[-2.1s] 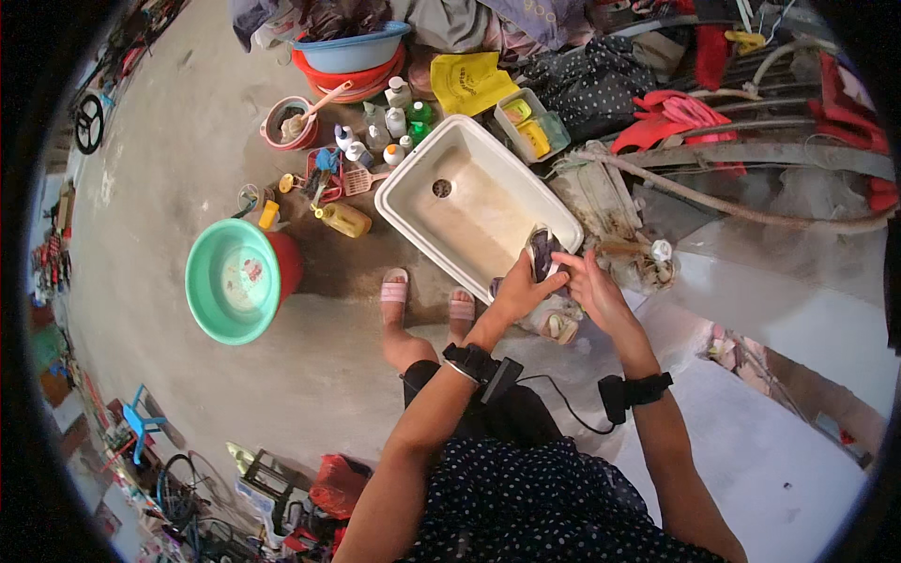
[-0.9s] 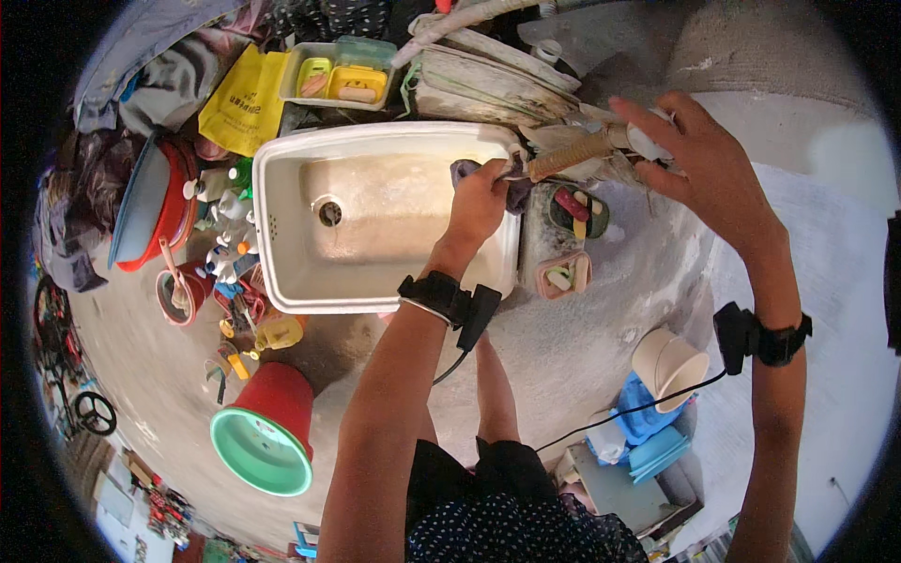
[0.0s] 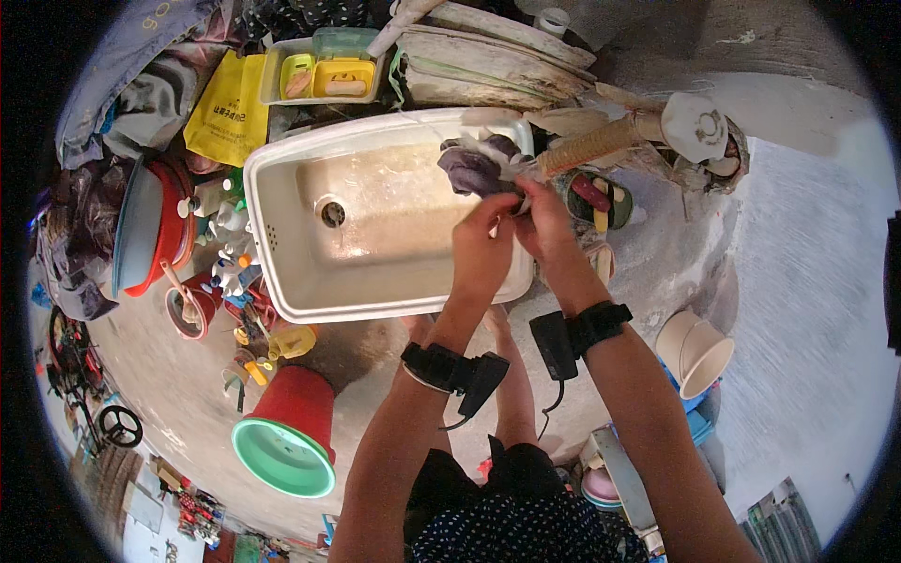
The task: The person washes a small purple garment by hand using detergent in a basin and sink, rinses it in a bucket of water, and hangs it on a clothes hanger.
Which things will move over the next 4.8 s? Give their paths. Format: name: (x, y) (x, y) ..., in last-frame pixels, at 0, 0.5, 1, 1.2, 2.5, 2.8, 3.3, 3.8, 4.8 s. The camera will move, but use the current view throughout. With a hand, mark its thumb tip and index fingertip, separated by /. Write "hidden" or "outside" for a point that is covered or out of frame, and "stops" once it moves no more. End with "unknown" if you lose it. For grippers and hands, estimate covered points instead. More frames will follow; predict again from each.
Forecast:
purple underwear with white trim: (481, 167) (504, 183) (507, 202) (511, 205) (497, 161) (482, 160) (513, 200) (506, 214) (502, 175)
left hand: (507, 214)/(509, 195) (486, 163)/(505, 157) (502, 163)/(502, 174) (494, 171)/(495, 190) (479, 151)/(504, 139) (462, 154)/(483, 141) (445, 154)/(496, 146) (495, 169)/(498, 182) (499, 197)/(481, 153)
right hand: (523, 174)/(510, 173) (533, 175)/(536, 173) (500, 194)/(505, 177) (506, 193)/(505, 192) (562, 173)/(549, 163) (517, 154)/(507, 139) (545, 224)/(539, 213) (498, 168)/(505, 178) (533, 176)/(529, 178)

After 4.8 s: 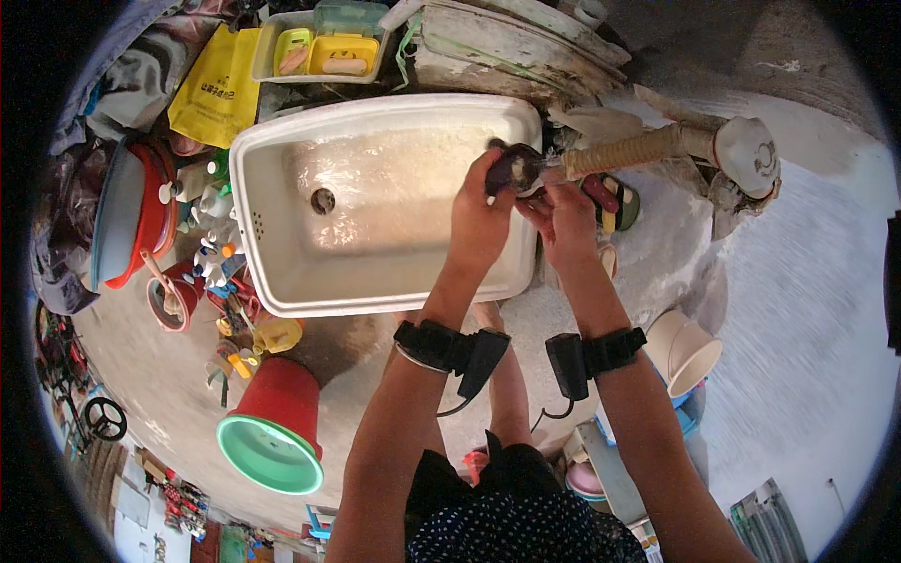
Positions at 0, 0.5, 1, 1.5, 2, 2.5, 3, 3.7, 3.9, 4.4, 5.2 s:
purple underwear with white trim: (514, 169) (514, 176) (505, 177) (511, 168) (530, 163) (495, 180) (453, 211) (494, 233) (504, 196) (539, 184) (484, 286)
left hand: (510, 193)/(494, 144) (508, 177)/(508, 168) (539, 246)/(529, 197) (502, 157)/(519, 144) (519, 153)/(538, 145) (493, 202)/(502, 201) (453, 273)/(447, 265) (360, 253)/(379, 231) (411, 246)/(418, 219) (438, 229)/(448, 240) (470, 307)/(449, 285)
right hand: (547, 172)/(541, 174) (549, 189)/(545, 186) (554, 185)/(549, 181) (560, 203)/(559, 182) (752, 206)/(759, 132) (725, 160)/(740, 113) (734, 167)/(762, 131) (481, 269)/(466, 253) (444, 233)/(462, 209) (472, 247)/(473, 212) (547, 358)/(540, 325)

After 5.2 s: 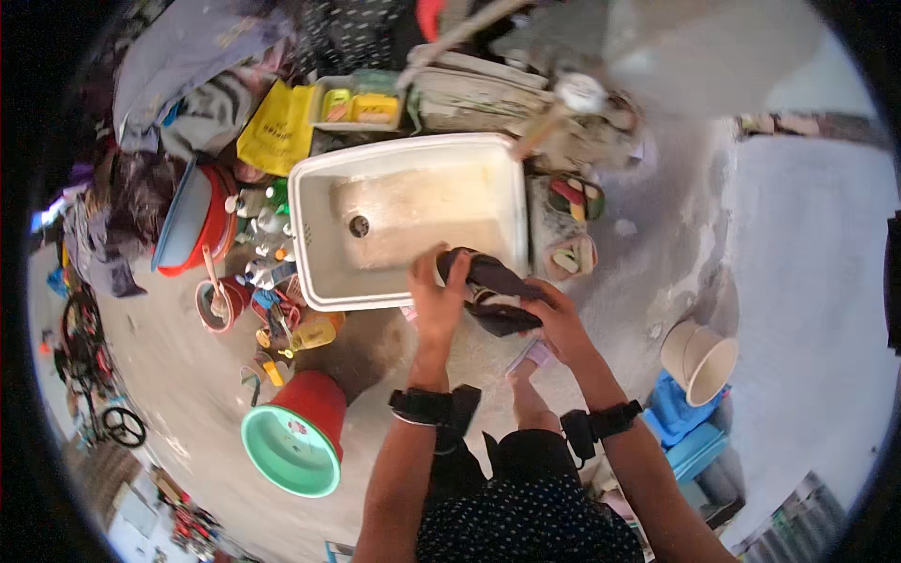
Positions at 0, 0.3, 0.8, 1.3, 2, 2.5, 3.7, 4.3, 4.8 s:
purple underwear with white trim: (493, 291) (584, 360) (610, 399) (701, 359) (701, 359) (695, 350) (684, 361) (676, 357) (671, 345)
left hand: (457, 248)/(446, 241) (544, 100)/(498, 68) (364, 48)/(397, 18) (456, 225)/(436, 201) (703, 324)/(695, 323) (708, 344)/(702, 345) (697, 340)/(693, 342) stops
right hand: (525, 300)/(521, 281) (636, 377)/(629, 365) (672, 409)/(664, 405) (708, 434)/(707, 439) (702, 385)/(703, 381) (683, 350)/(686, 347) (682, 369)/(684, 368) (679, 372)/(678, 369) (663, 354)/(662, 349)

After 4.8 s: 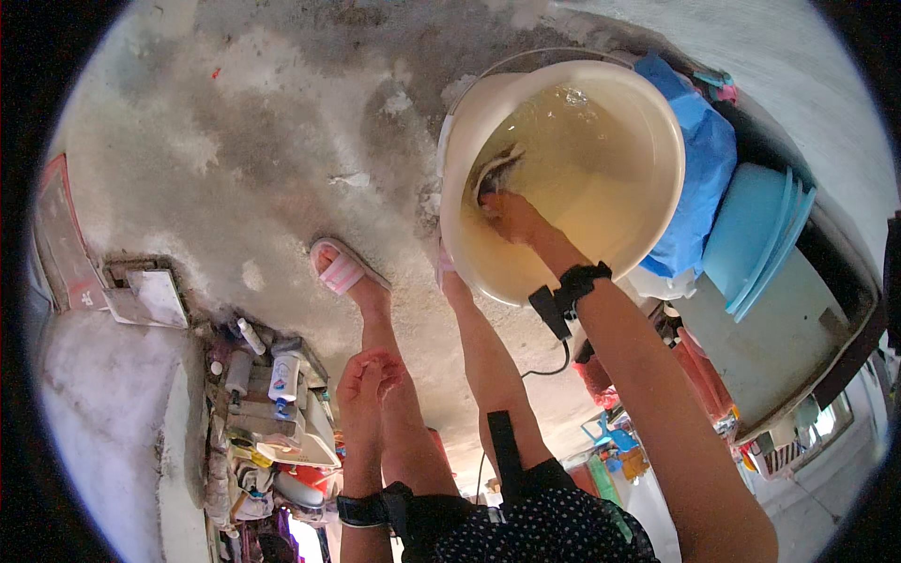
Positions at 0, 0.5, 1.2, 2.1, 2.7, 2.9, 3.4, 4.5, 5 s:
purple underwear with white trim: (494, 176) (546, 142) (557, 171) (578, 312) (678, 289) (684, 300) (672, 290) (792, 337) outside
left hand: (376, 358)/(389, 353) (369, 355)/(381, 349) (368, 350)/(381, 343) (542, 256)/(520, 251) (684, 324)/(681, 293) (667, 312)/(672, 297) (695, 273)/(662, 253) (792, 356)/(788, 339) unknown
right hand: (499, 208)/(493, 195) (578, 144)/(580, 139) (566, 169)/(587, 153) (650, 405)/(649, 402) (728, 248)/(658, 230) (681, 257)/(666, 230) (711, 294)/(689, 266) (748, 292)/(719, 281) unknown

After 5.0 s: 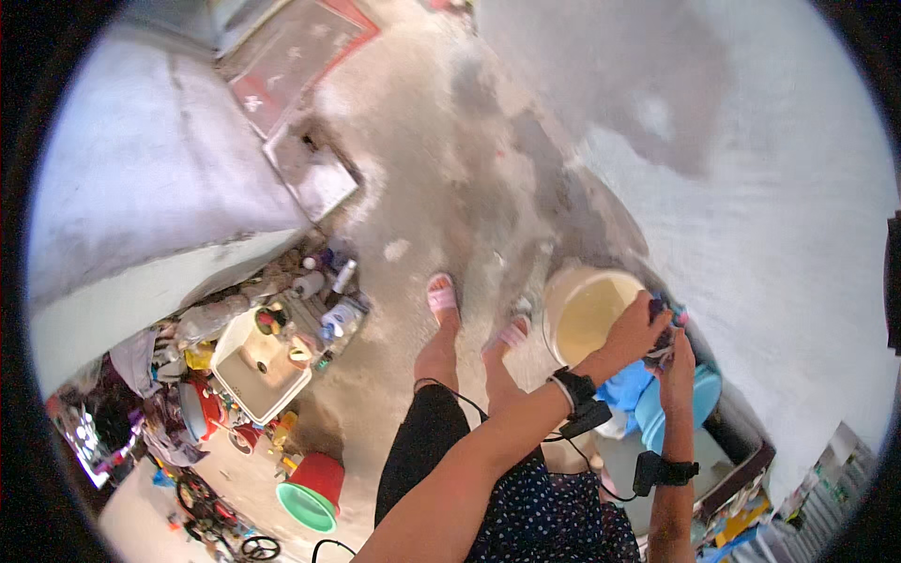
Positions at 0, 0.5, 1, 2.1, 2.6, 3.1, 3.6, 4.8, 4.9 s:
purple underwear with white trim: (662, 332) (440, 140) outside hidden hidden hidden hidden hidden hidden
left hand: (668, 314)/(650, 306) (333, 169)/(345, 158) (237, 85)/(227, 72) unknown
right hand: (680, 333)/(665, 330) (587, 133)/(574, 110) outside unknown

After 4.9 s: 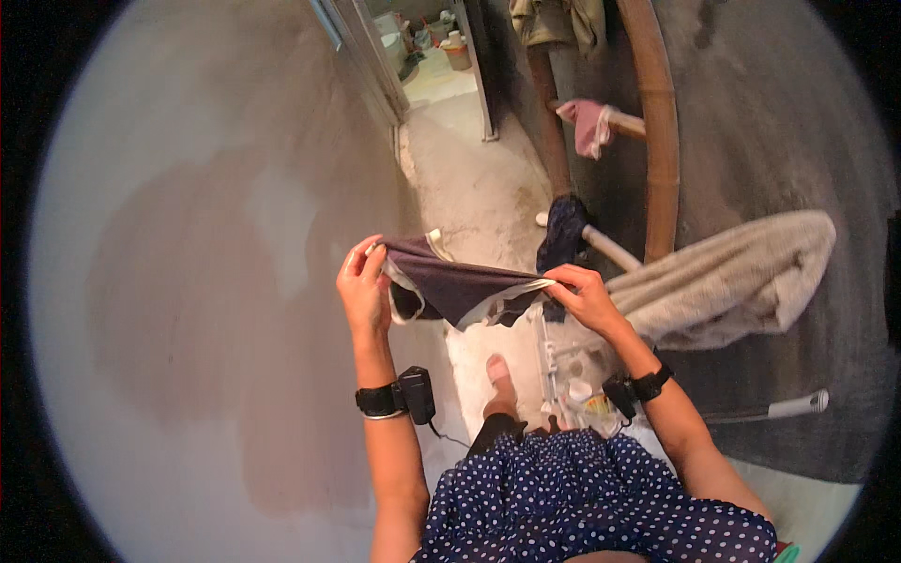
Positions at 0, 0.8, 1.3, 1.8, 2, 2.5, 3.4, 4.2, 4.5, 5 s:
purple underwear with white trim: (453, 286) (537, 157) (530, 105) (517, 37) (517, 21) outside outside outside outside outside
left hand: (381, 246)/(381, 236) (524, 201)/(523, 198) (474, 99)/(468, 91) (460, 23)/(460, 22) (467, 3)/(464, 2) outside outside outside outside outside
right hand: (550, 284)/(547, 277) (542, 107)/(535, 109) (596, 102)/(592, 100) (597, 51)/(592, 54) (596, 42)/(600, 39) outside outside outside outside outside

